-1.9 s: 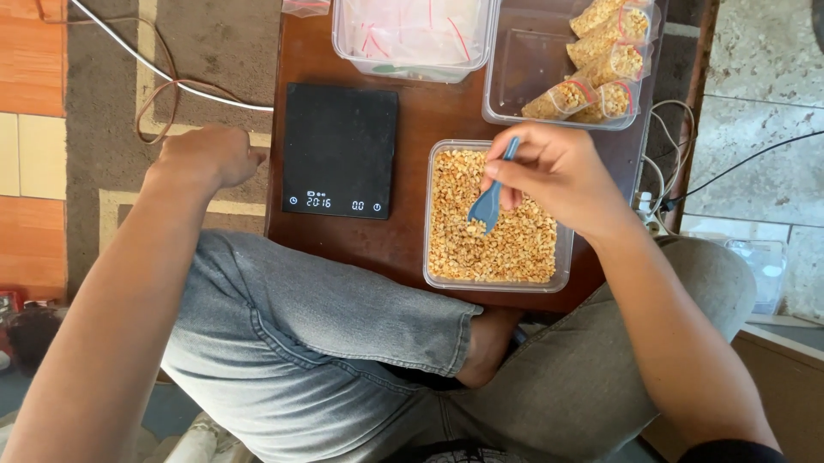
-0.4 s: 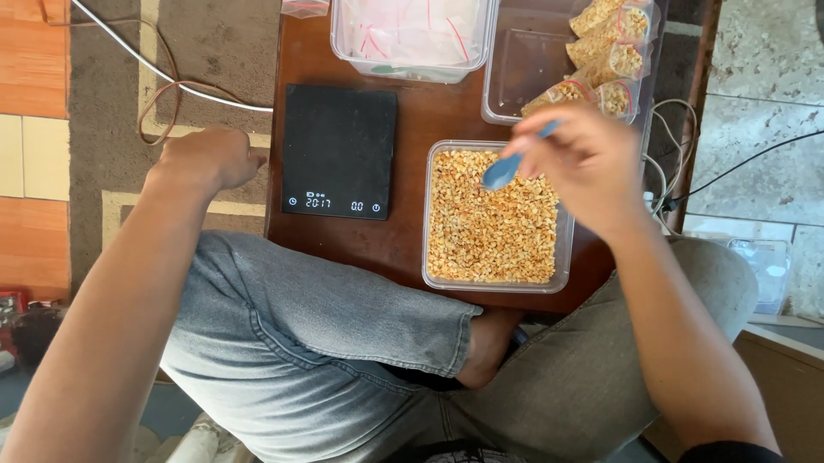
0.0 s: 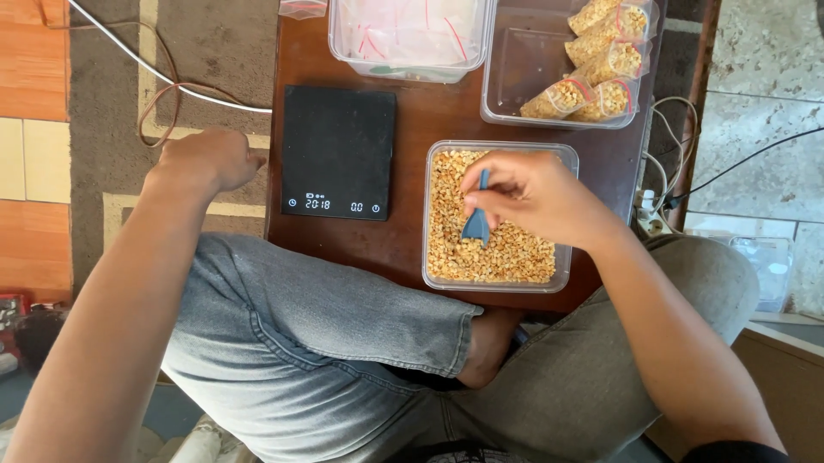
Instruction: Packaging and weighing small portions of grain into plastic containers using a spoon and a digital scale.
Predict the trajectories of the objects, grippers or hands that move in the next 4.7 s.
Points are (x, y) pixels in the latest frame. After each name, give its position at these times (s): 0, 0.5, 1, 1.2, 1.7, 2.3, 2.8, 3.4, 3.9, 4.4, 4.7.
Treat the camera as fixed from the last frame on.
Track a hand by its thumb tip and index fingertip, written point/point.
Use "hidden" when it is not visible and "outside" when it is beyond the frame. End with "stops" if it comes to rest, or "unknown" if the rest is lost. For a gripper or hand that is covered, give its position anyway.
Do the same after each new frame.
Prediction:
blue plastic spoon: (479, 216) (502, 184) (627, 84) (615, 82) (488, 209) (499, 188) (618, 88) (525, 159) (497, 222) stops
left hand: (249, 164)/(238, 169) (248, 162)/(236, 167) (261, 159)/(233, 178) (260, 159)/(230, 185) (250, 163)/(238, 167) (251, 166)/(239, 168) (261, 162)/(232, 184) (259, 161)/(231, 180) (249, 165)/(235, 169) (240, 113)/(230, 125) (355, 119)/(340, 129)
right hand: (478, 204)/(464, 196) (503, 161)/(499, 143) (653, 48)/(661, 53) (636, 57)/(632, 60) (480, 194)/(466, 186) (498, 168)/(492, 152) (642, 54)/(657, 51) (544, 124)/(546, 119) (492, 169)/(484, 146) (557, 118)/(565, 103) (548, 123)/(557, 112)

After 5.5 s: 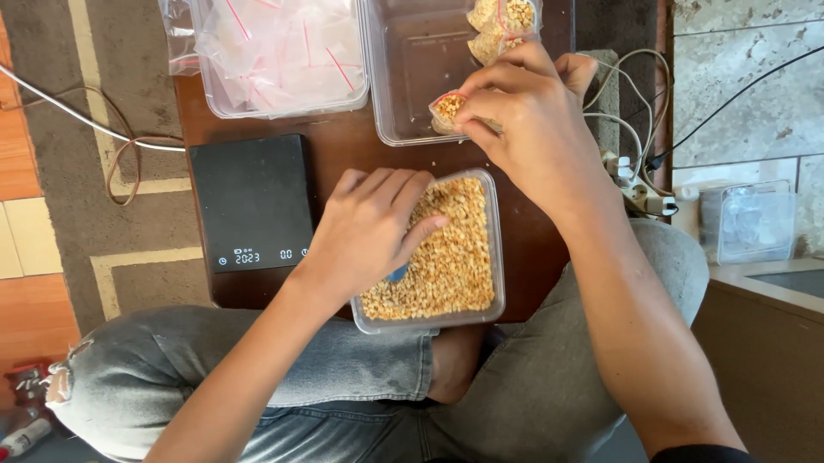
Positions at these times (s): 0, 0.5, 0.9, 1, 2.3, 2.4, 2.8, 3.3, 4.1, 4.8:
clear square tub of grain: (426, 253) (428, 290) stops
small zip bag of grain: (448, 112) (447, 112) (449, 113) (449, 113) (442, 112) (442, 112) (442, 112) (441, 113) (435, 111) (430, 114)
left hand: (447, 216)/(429, 178) (492, 218)/(444, 202) (507, 220)/(461, 178) (510, 225)/(464, 187) (453, 170)/(466, 169) (452, 169)/(468, 161) (452, 170)/(469, 163) (444, 262)/(427, 285) (453, 132)/(463, 113) (479, 154)/(480, 157)

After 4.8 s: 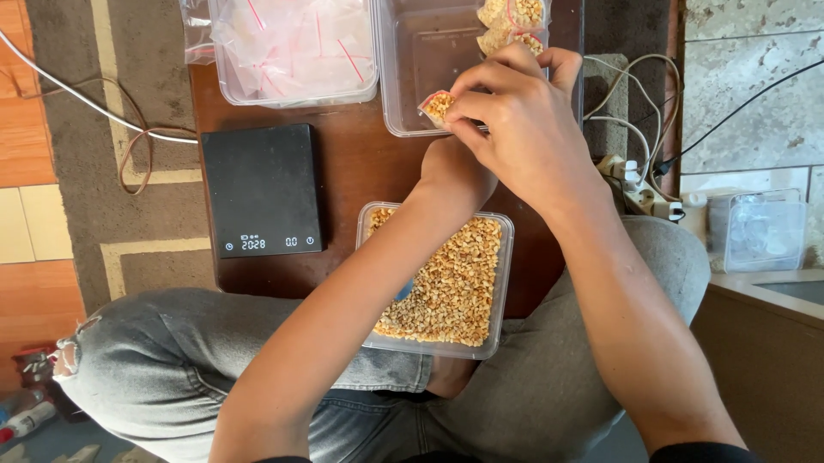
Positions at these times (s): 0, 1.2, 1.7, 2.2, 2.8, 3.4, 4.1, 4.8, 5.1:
small zip bag of grain: (438, 108) (442, 110) (439, 111) (438, 115) (437, 117) (434, 118) (436, 117) (437, 122) (430, 199)
left hand: (485, 153)/(486, 156) (432, 168)/(437, 171) (478, 172)/(483, 175) (451, 204)/(468, 202) (459, 201)/(438, 203) (460, 190)/(439, 158) (439, 238)/(432, 242) (414, 223)/(422, 215) (459, 261)/(387, 177)
right hand: (450, 114)/(452, 126) (451, 120)/(456, 127) (449, 120)/(454, 130) (447, 127)/(456, 132) (449, 131)/(456, 138) (447, 131)/(451, 136) (447, 134)/(450, 134) (451, 124)/(457, 134) (437, 220)/(455, 220)

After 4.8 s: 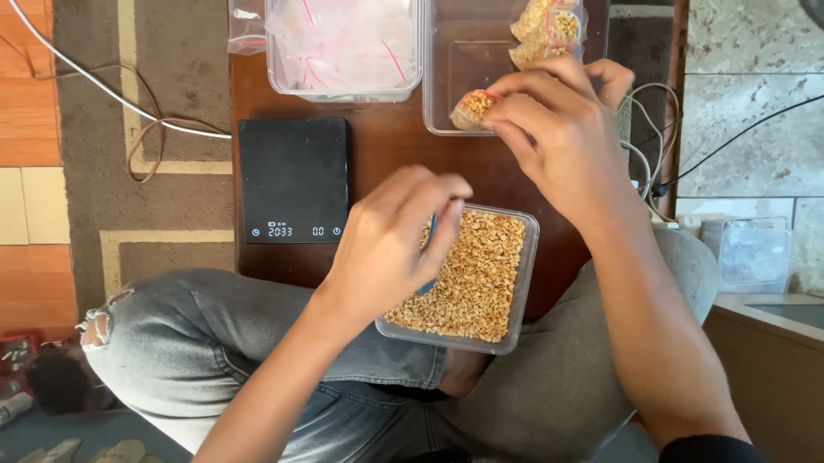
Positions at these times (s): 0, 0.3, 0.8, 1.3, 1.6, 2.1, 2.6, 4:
blue plastic spoon: (430, 251) (430, 251) (428, 254) (427, 256) (426, 257) (439, 245) (446, 246) (448, 237)
small zip bag of grain: (474, 111) (480, 173) (438, 264) (428, 263) (375, 238) (366, 232) (353, 222) (378, 216)
left hand: (454, 201)/(462, 193) (502, 235)/(440, 151) (469, 316)/(479, 216) (449, 292)/(455, 237) (379, 279)/(405, 198) (371, 257)/(396, 197) (352, 241)/(385, 187) (386, 230)/(391, 181)
right hand: (485, 114)/(492, 123) (485, 194)/(503, 194) (451, 311)/(446, 286) (478, 290)/(478, 277) (457, 223)/(454, 212) (435, 220)/(437, 205) (448, 230)/(446, 223) (455, 221)/(452, 213)

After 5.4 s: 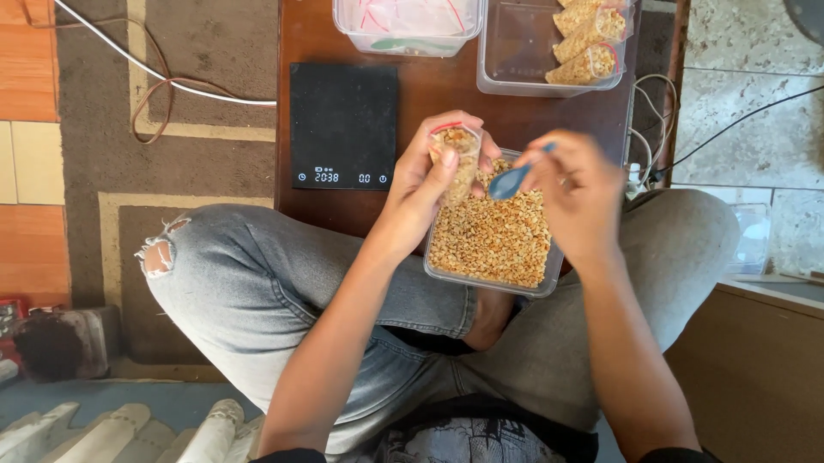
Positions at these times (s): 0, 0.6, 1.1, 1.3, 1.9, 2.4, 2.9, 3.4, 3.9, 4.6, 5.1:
blue plastic spoon: (516, 175) (519, 190) (607, 150) (570, 164) (494, 210) (531, 184) (568, 160) (497, 194) (484, 219) (576, 158) (501, 190)
small zip bag of grain: (456, 157) (459, 145) (480, 168) (487, 178) (462, 154) (467, 151) (484, 170) (459, 155) (463, 154) (492, 175) (473, 163)
left hand: (456, 154)/(479, 122) (480, 164)/(470, 111) (510, 191)/(501, 141) (518, 201)/(508, 152) (468, 167)/(481, 124) (480, 167)/(476, 119) (514, 193)/(504, 144) (468, 166)/(479, 129) (478, 169)/(477, 127) (516, 201)/(508, 149) (489, 180)/(484, 134)
right hand: (537, 152)/(537, 143) (537, 160)/(536, 153) (654, 114)/(653, 122) (631, 144)/(626, 148) (497, 185)/(493, 179) (556, 150)/(556, 144) (629, 166)/(613, 166) (503, 171)/(498, 162) (487, 193)/(479, 186) (638, 134)/(635, 133) (512, 169)/(507, 153)

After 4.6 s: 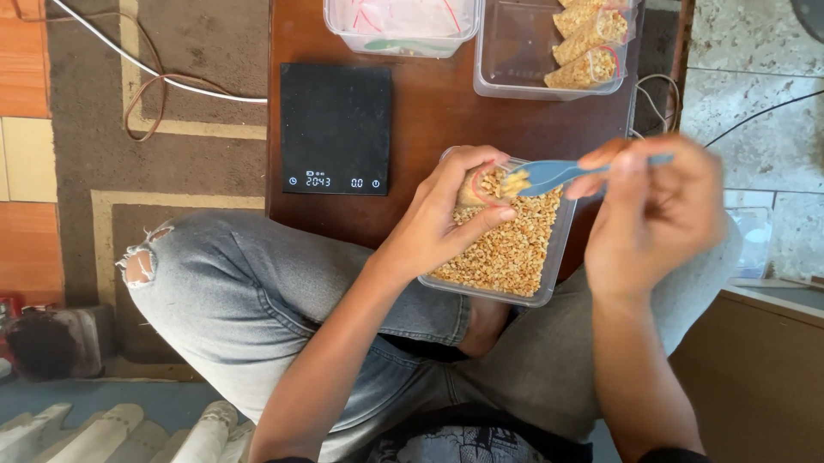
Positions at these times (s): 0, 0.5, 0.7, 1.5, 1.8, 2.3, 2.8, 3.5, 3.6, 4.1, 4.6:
blue plastic spoon: (573, 171) (497, 199) (475, 230) (599, 151) (568, 160) (481, 224) (543, 190) (528, 173) (502, 204) (505, 210) (591, 146)
small zip bag of grain: (487, 185) (467, 173) (465, 170) (476, 175) (478, 176) (461, 165) (469, 167) (473, 176) (473, 174) (462, 163) (488, 181)
left hand: (511, 213)/(504, 158) (483, 191)/(479, 143) (483, 192)/(475, 140) (501, 195)/(495, 146) (502, 197)/(497, 146) (475, 182)/(478, 139) (493, 186)/(482, 135) (497, 194)/(487, 152) (496, 194)/(484, 143) (489, 175)/(471, 133) (492, 201)/(501, 156)
right hand: (637, 149)/(634, 147) (508, 177)/(503, 161) (482, 198)/(471, 194) (657, 126)/(655, 127) (622, 187)/(626, 182) (480, 196)/(473, 184) (569, 149)/(571, 140) (553, 145)/(542, 144) (511, 171)/(503, 160) (518, 169)/(507, 161) (652, 124)/(648, 118)

